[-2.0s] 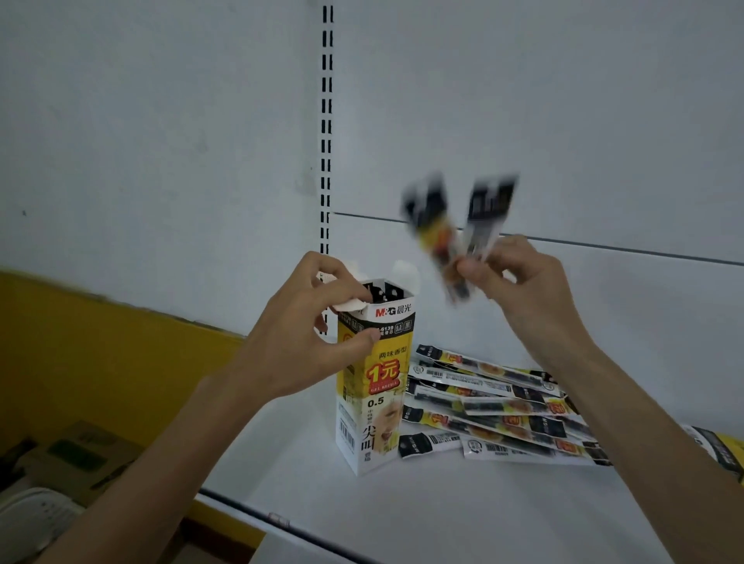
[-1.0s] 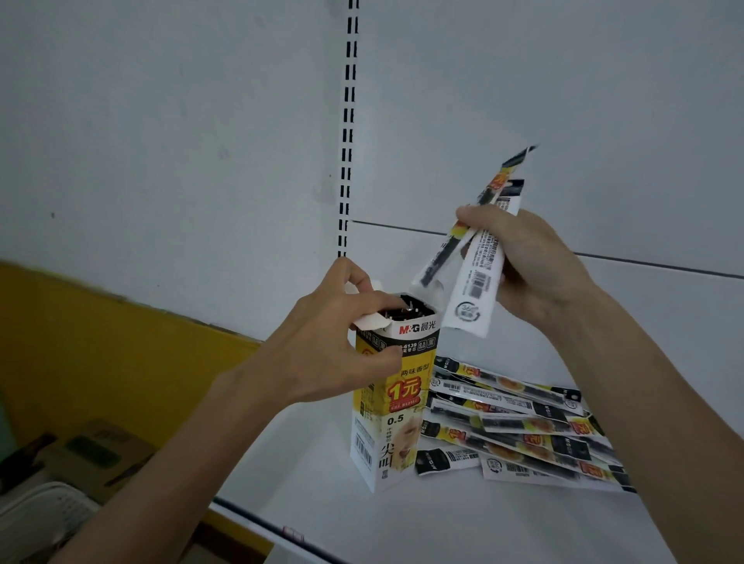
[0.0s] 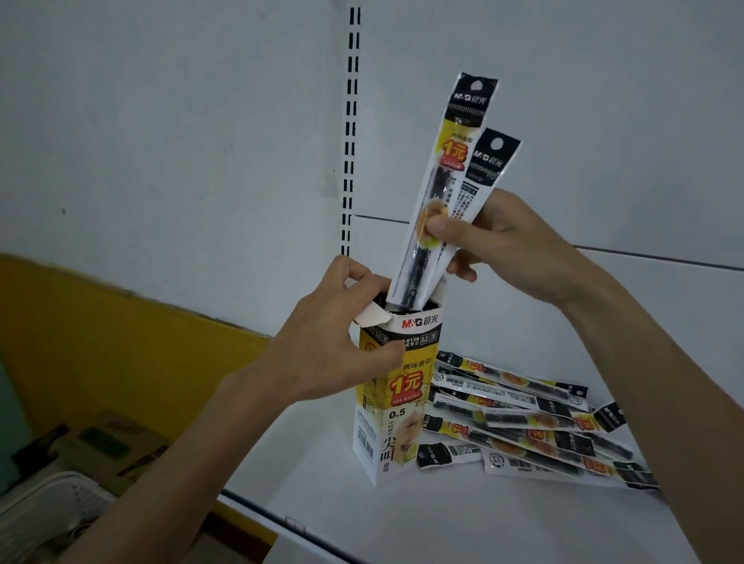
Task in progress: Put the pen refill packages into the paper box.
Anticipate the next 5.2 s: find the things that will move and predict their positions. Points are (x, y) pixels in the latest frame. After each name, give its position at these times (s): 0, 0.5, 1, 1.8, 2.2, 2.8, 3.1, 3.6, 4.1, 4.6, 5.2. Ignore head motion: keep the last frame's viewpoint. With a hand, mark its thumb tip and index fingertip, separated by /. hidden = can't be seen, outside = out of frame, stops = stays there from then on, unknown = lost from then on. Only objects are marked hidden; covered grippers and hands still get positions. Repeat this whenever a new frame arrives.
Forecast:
yellow and white paper box: (395, 388) (398, 386) (401, 384) (403, 387) (405, 385) (405, 386) (411, 386) stops
pair of pen refill packages: (448, 203) (501, 186) (446, 210) (420, 256) (410, 274) hidden hidden hidden hidden hidden hidden
pair of pen refill packages: hidden hidden hidden hidden hidden hidden hidden (497, 406) (530, 418) (522, 394) (524, 360)
left hand: (407, 342)/(412, 298) (409, 341)/(398, 305) (408, 340)/(412, 315) (407, 338)/(416, 319) (409, 333)/(417, 310) (415, 334)/(400, 278) (418, 331)/(417, 285) (423, 329)/(424, 292) (421, 330)/(420, 294) (422, 333)/(420, 295) (445, 328)/(416, 274)
right hand: (427, 216)/(419, 229) (486, 169)/(483, 175) (421, 222)/(417, 222) (397, 273)/(394, 267) (394, 287)/(387, 275) (405, 259)/(391, 291) (485, 270)/(453, 269) (524, 430)/(493, 398) (561, 423)/(539, 413) (525, 397)/(508, 382) (518, 360)/(507, 345)

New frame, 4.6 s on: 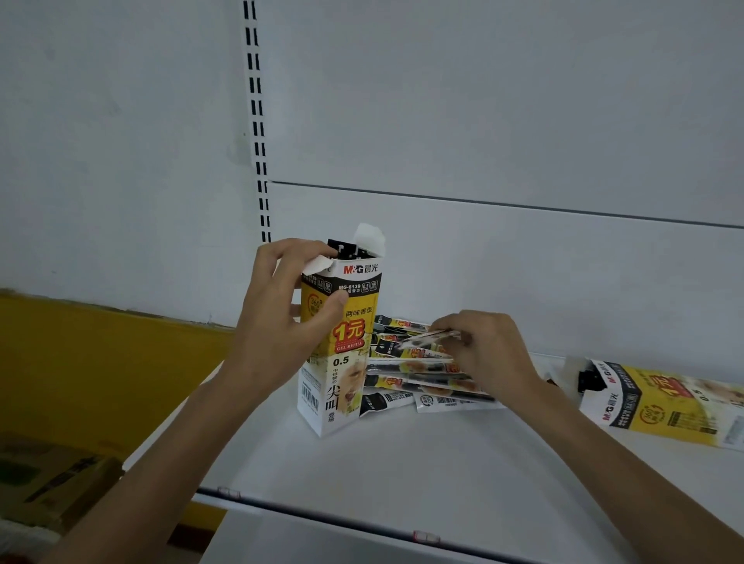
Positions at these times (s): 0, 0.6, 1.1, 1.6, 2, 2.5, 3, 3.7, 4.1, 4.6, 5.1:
pair of pen refill packages: (442, 340) (439, 307) (473, 104) (389, 161) (375, 157) (351, 209) (342, 223) hidden hidden hidden hidden
left hand: (341, 289)/(335, 251) (362, 280)/(331, 231) (345, 285)/(334, 244) (342, 286)/(334, 267) (350, 282)/(343, 264) (346, 283)/(337, 260) (344, 282)/(317, 247) (338, 287)/(290, 218) (338, 283)/(279, 216) (337, 287)/(290, 238) (332, 287)/(286, 238)
right hand: (444, 342)/(429, 330) (434, 308)/(423, 294) (434, 169)/(427, 125) (367, 194)/(362, 160) (346, 208)/(345, 173) (326, 259)/(317, 230) (321, 229)/(323, 226) (308, 241)/(343, 284) (309, 215)/(303, 258) (331, 215)/(312, 261) (310, 228)/(305, 256)

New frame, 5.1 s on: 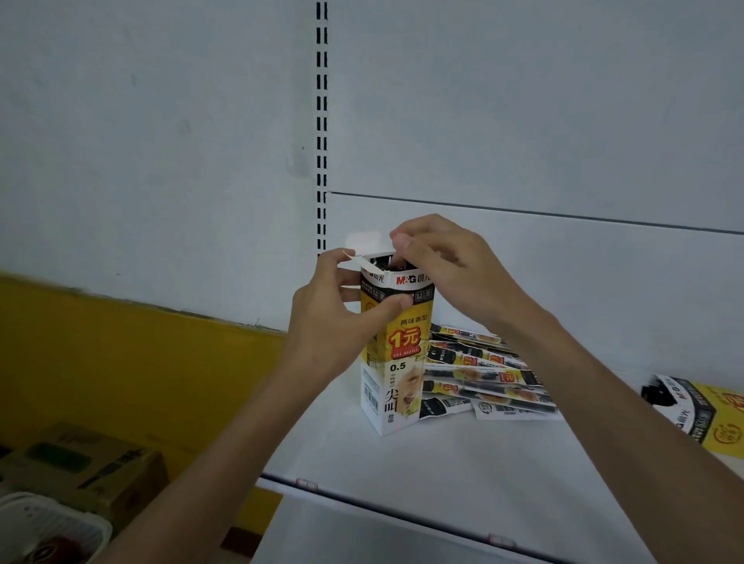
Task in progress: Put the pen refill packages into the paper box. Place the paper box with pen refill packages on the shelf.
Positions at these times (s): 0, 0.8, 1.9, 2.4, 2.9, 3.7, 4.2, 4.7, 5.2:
yellow and white paper box: (395, 344) (494, 284) outside (737, 405) stops
bunch of pen refill packages: hidden hidden hidden (529, 388) (499, 396) (407, 318) (388, 331) (378, 332) (395, 332)
bunch of pen refill packages: hidden hidden hidden hidden hidden hidden (474, 382) (478, 374) (497, 315)
left hand: (409, 293)/(361, 245) (476, 228)/(428, 241) (673, 425)/(649, 383) (509, 390)/(500, 379) (493, 391)/(482, 372) (415, 318)/(410, 330) (401, 307)/(408, 326) (393, 321)/(398, 322) (394, 318)/(411, 328)
right hand: (391, 237)/(384, 263) (492, 363)/(516, 304) outside (621, 397)/(590, 369) (539, 411)/(534, 417) (498, 362)/(499, 360) (499, 398)/(481, 382) (498, 385)/(484, 364) (498, 323)/(500, 319)

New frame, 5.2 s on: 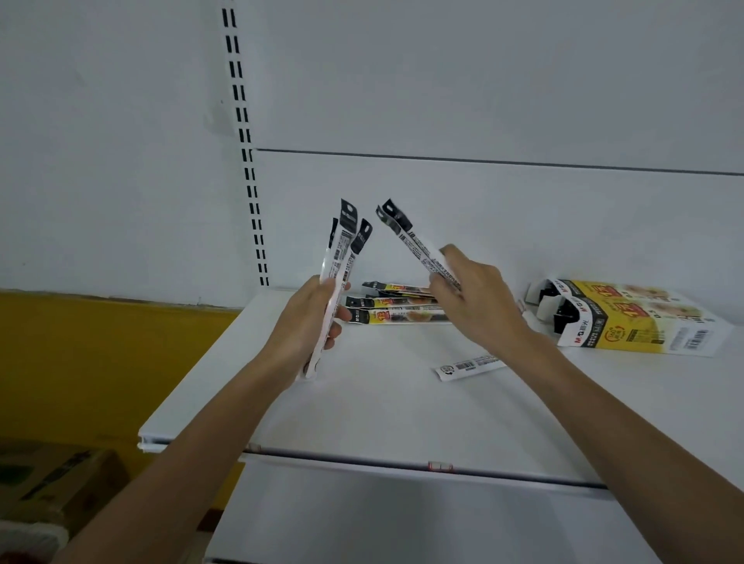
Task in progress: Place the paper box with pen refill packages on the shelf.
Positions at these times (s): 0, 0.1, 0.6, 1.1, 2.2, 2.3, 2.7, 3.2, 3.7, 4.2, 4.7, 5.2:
bunch of pen refill packages: (334, 288) (354, 289) (733, 306) outside outside outside outside outside outside outside outside outside
bunch of pen refill packages: (432, 262) (447, 266) outside outside outside outside outside outside outside outside outside outside
left hand: (331, 273)/(351, 284) (351, 280)/(362, 275) (714, 335)/(723, 354) outside outside outside outside outside outside outside outside outside
right hand: (433, 269)/(436, 266) (446, 278)/(443, 274) outside outside outside outside outside outside outside outside outside outside

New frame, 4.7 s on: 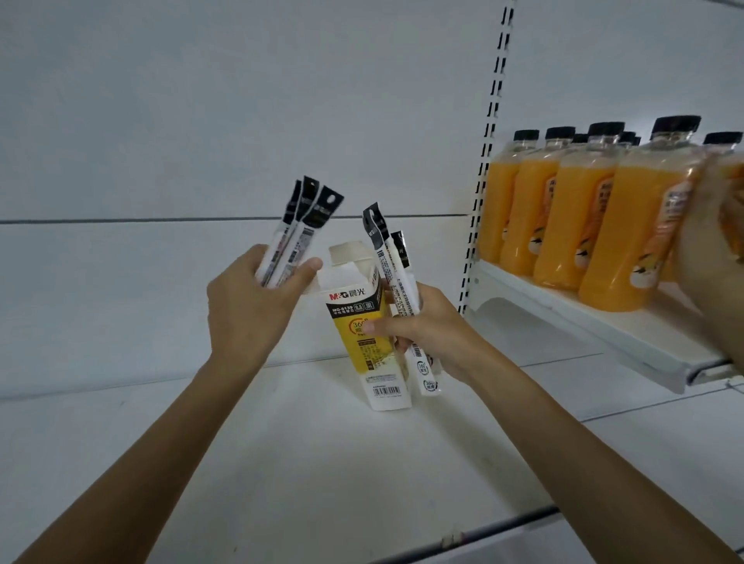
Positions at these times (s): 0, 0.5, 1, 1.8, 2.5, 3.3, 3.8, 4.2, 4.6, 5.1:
yellow and white paper box: (367, 337) (371, 345) (374, 344) (374, 342) (372, 342) (360, 341) outside hidden hidden hidden
bunch of pen refill packages: (289, 244) (337, 255) (345, 251) (436, 170) (414, 177) hidden hidden hidden hidden hidden
bunch of pen refill packages: (403, 300) (421, 290) (397, 192) hidden hidden hidden hidden hidden hidden hidden
left hand: (313, 250)/(286, 249) (370, 288)/(347, 280) (377, 282)/(352, 258) (374, 288)/(343, 251) (376, 286)/(364, 262) (342, 314)/(308, 252) outside unknown
right hand: (361, 329)/(364, 305) (381, 301)/(384, 300) (369, 209)/(357, 222) (434, 152)/(433, 149) (401, 146)/(409, 165) (350, 361)/(354, 323) outside unknown

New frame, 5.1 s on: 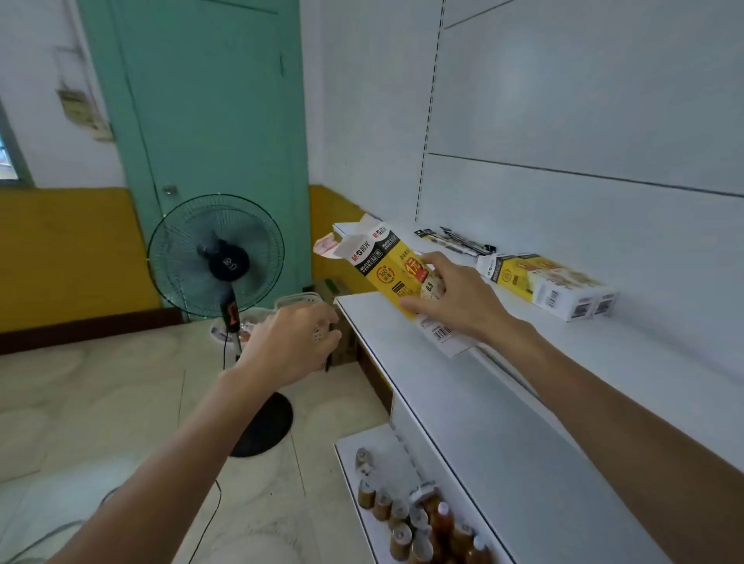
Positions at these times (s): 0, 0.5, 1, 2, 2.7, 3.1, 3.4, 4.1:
yellow and white paper box: (405, 283) (401, 219) (406, 198) (412, 201) (402, 197) (402, 198) (393, 189) (402, 194)
few pen refill packages: (436, 260) (436, 260) (436, 260) (434, 248) (467, 244) (467, 247) (459, 216) (457, 115)
left hand: (338, 325)/(340, 313) (366, 238)/(367, 234) (405, 192)/(409, 182) (418, 192)/(416, 185) (408, 180)/(414, 175) (405, 184)/(412, 167) (401, 180)/(397, 144) (410, 178)/(428, 166)
right hand: (396, 297)/(413, 258) (392, 221)/(408, 203) (394, 204)/(415, 190) (432, 246)/(426, 240) (454, 239)/(460, 229) (458, 244)/(463, 238) (447, 215)/(452, 211) (445, 123)/(442, 125)

